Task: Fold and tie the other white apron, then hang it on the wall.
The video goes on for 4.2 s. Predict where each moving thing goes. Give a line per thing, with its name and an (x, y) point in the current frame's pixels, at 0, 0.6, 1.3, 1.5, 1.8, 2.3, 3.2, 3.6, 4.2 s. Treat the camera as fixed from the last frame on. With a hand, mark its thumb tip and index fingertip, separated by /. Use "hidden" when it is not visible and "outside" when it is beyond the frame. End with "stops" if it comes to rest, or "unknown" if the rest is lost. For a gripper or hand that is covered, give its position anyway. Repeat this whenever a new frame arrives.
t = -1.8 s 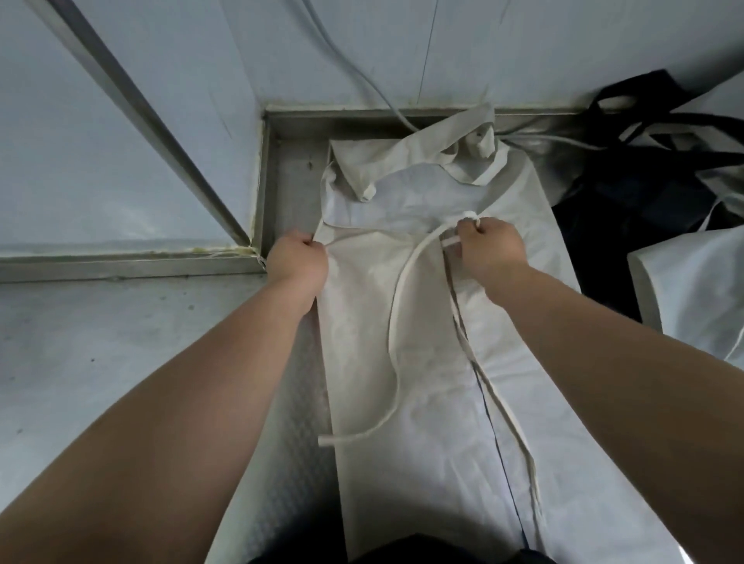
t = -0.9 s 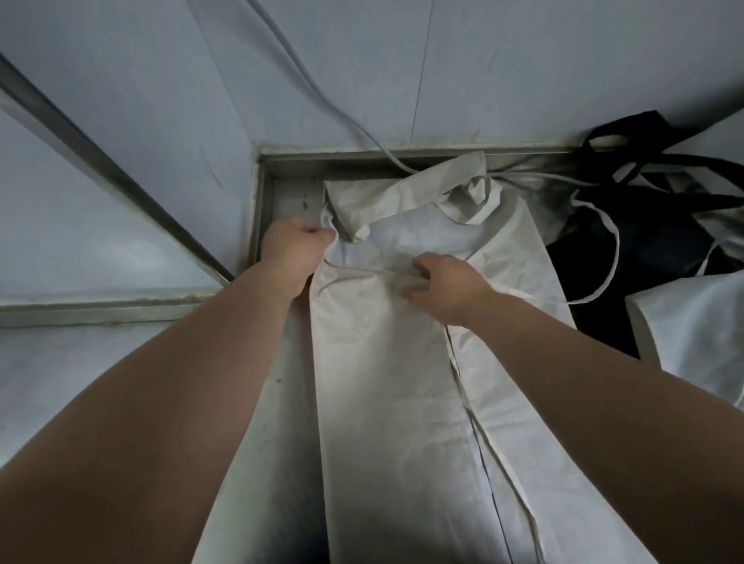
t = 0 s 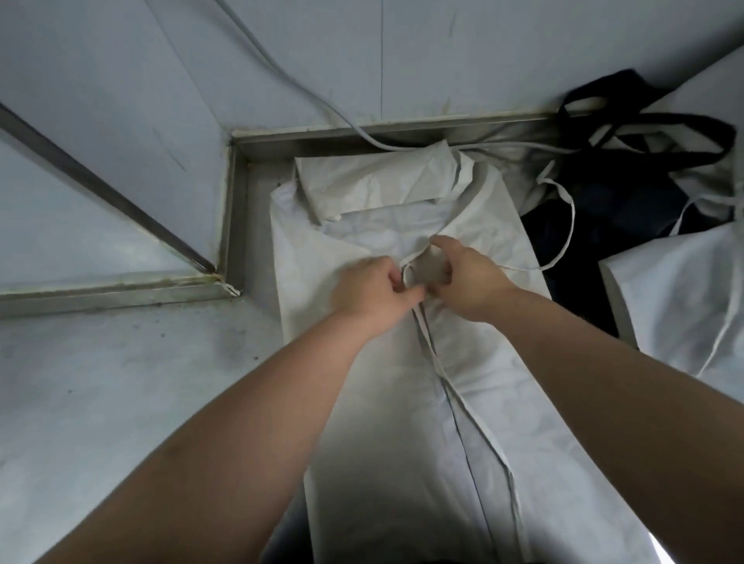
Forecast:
white apron with utensil print: (430, 361) (426, 373) (437, 376) (439, 377) (439, 378) (441, 382) (438, 383) (443, 392) (427, 378)
left hand: (424, 287)/(401, 288) (286, 249)/(291, 256) (281, 296)/(259, 268) (267, 284)/(241, 267) (370, 316)/(357, 302) (429, 346)/(401, 335) (419, 332)/(409, 335) (398, 383)/(403, 361) (390, 357)/(362, 314)
right hand: (428, 279)/(429, 231) (421, 272)/(430, 245) (521, 253)/(535, 216) (520, 260)/(528, 208) (432, 309)/(459, 313) (426, 322)/(452, 329) (432, 316)/(455, 330) (463, 367)/(440, 329) (442, 358)/(445, 306)

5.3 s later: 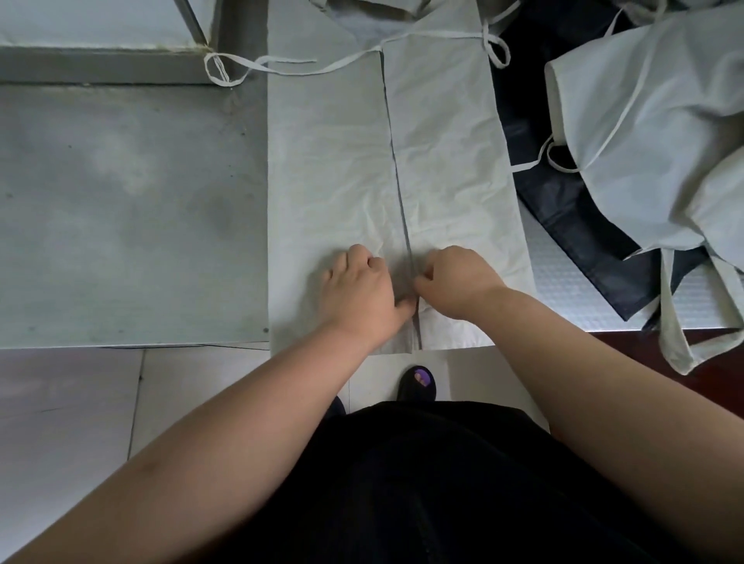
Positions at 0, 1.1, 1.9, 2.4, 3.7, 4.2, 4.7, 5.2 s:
white apron with utensil print: (393, 180) (399, 172) (399, 174) (397, 160) (396, 152) (398, 150) (398, 131) (396, 117)
left hand: (417, 288)/(382, 268) (402, 367)/(393, 296) (358, 285)/(365, 284) (346, 274)/(350, 282) (311, 271)/(290, 267) (341, 303)/(330, 286) (312, 263)/(321, 264) (298, 234)/(286, 235)
right hand: (423, 276)/(439, 288) (419, 302)/(406, 272) (458, 293)/(467, 302) (452, 270)/(464, 279) (489, 253)/(501, 244) (466, 295)/(473, 263) (480, 282)/(487, 267) (503, 224)/(515, 225)

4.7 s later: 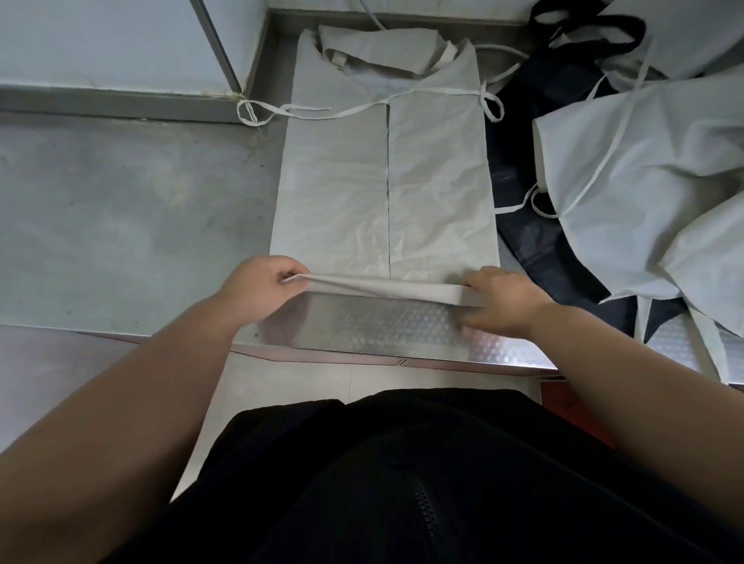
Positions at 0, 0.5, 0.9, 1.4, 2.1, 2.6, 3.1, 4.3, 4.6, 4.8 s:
white apron with utensil print: (387, 172) (388, 160) (388, 159) (386, 160) (387, 143) (386, 141) (385, 138) (379, 143) (368, 163) (361, 179)
left hand: (304, 279)/(312, 281) (296, 253)/(286, 253) (292, 246)/(283, 251) (291, 254)/(292, 263) (288, 223)/(288, 240) (280, 226)/(270, 234) (319, 255)/(305, 219) (311, 236)/(308, 214) (281, 230)/(280, 226) (262, 235)/(256, 236)
right hand: (456, 310)/(465, 297) (482, 259)/(491, 261) (474, 252)/(482, 263) (456, 280)/(461, 249) (472, 242)/(487, 228) (491, 223)/(495, 221) (465, 228)/(471, 223) (439, 225)/(458, 214) (442, 247)/(454, 245) (446, 242)/(460, 240)

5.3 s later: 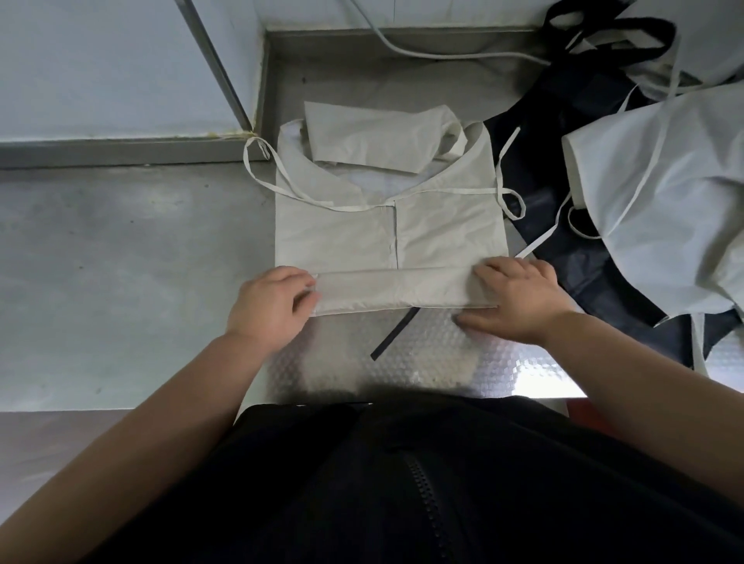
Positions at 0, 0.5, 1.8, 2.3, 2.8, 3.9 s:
white apron with utensil print: (391, 215) (389, 196) (385, 197) (384, 196) (382, 199) (382, 227)
left hand: (320, 296)/(311, 292) (297, 254)/(301, 256) (304, 224)/(307, 217) (307, 244)/(337, 215) (266, 216)/(233, 205) (315, 292)/(316, 269)
right hand: (458, 309)/(472, 264) (471, 259)/(491, 246) (469, 225)/(472, 218) (469, 236)/(439, 201) (461, 245)/(444, 200) (430, 282)/(436, 256)

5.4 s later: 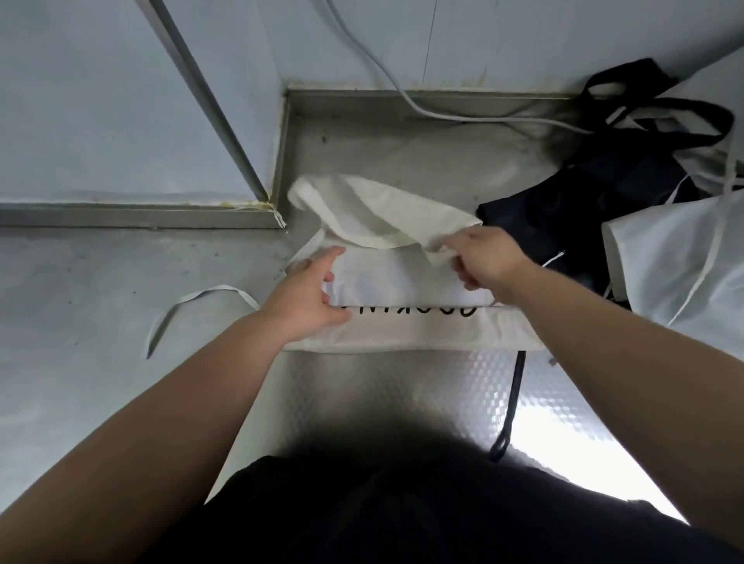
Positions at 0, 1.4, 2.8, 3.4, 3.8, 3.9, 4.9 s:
white apron with utensil print: (398, 279) (393, 280) (387, 267) (385, 269) (398, 327) stops
left hand: (353, 312)/(346, 247) (356, 338)/(341, 330) (328, 283)/(313, 294) (361, 333)/(347, 288) (340, 325)/(324, 323) (343, 327)/(336, 306) (352, 354)/(348, 337)
right hand: (443, 240)/(436, 252) (465, 345)/(473, 329) (459, 284)/(479, 289) (435, 312)/(438, 273) (453, 321)/(470, 318) (453, 320)/(468, 312) (447, 341)/(470, 331)

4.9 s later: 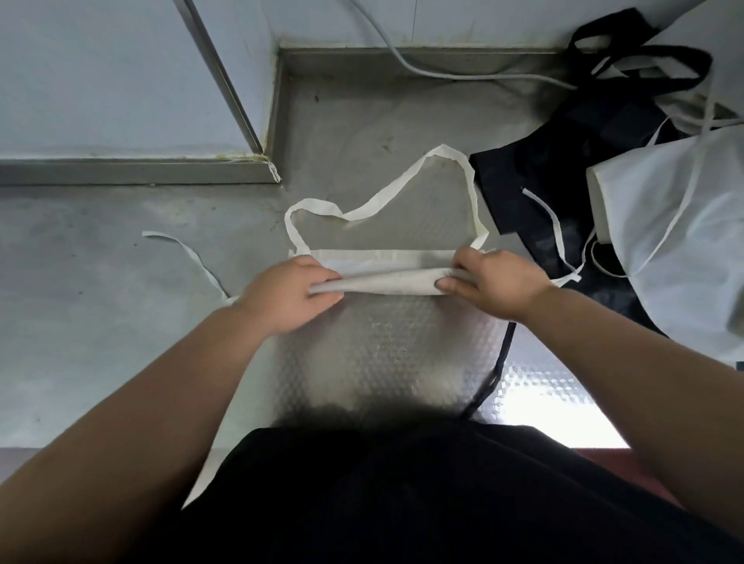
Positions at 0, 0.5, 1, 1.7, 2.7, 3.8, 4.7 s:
white apron with utensil print: (387, 274) (388, 282) (381, 283) (409, 283) (424, 273) (392, 281) (384, 289)
left hand: (346, 292)/(343, 283) (364, 299)/(363, 265) (310, 271)/(246, 291) (351, 295)/(367, 287) (351, 292)/(367, 281) (348, 298)/(365, 284) (372, 286)/(378, 274)
right hand: (438, 282)/(460, 275) (416, 280)/(427, 259) (408, 283)/(426, 259) (410, 284)/(428, 256) (445, 257)/(462, 279) (432, 290)/(421, 256) (382, 273)/(377, 276)

